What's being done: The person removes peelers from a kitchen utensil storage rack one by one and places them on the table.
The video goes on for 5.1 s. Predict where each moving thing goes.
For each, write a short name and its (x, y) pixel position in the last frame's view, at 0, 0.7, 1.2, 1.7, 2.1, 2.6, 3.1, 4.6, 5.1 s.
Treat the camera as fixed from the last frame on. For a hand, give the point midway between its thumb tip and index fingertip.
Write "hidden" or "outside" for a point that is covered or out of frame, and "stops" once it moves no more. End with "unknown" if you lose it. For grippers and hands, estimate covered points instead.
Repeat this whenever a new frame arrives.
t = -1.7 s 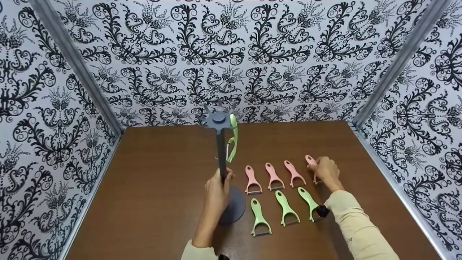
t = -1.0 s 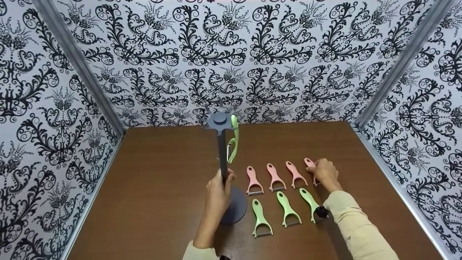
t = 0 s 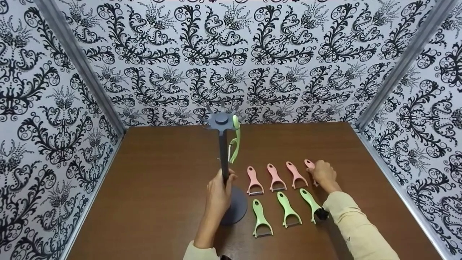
right hand: (313, 173) (312, 155) (303, 143) (293, 137) (285, 136) (272, 138) (246, 142) (230, 142) (235, 143)

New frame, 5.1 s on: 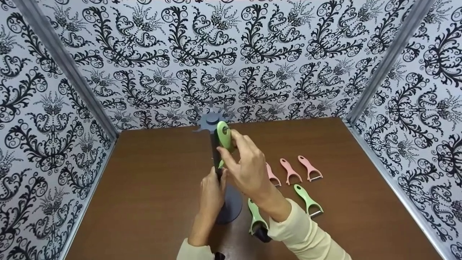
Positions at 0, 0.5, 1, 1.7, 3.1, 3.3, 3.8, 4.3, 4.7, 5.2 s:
green peeler: (225, 143) (236, 146) (240, 146) (249, 145) (311, 148) (314, 148) (318, 150) (326, 152) (328, 155) (331, 161)
right hand: (225, 142) (234, 144) (238, 145) (246, 143) (306, 145) (311, 145) (316, 149) (323, 150) (325, 154) (327, 159)

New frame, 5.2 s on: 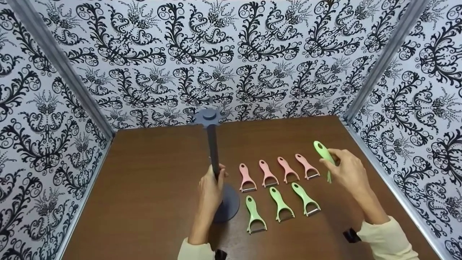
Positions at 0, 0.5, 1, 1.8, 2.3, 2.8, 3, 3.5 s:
green peeler: (328, 159) (329, 164) (329, 172) (329, 182) (327, 189) (326, 193) stops
right hand: (325, 158) (327, 164) (327, 172) (326, 181) (325, 189) (325, 192) stops

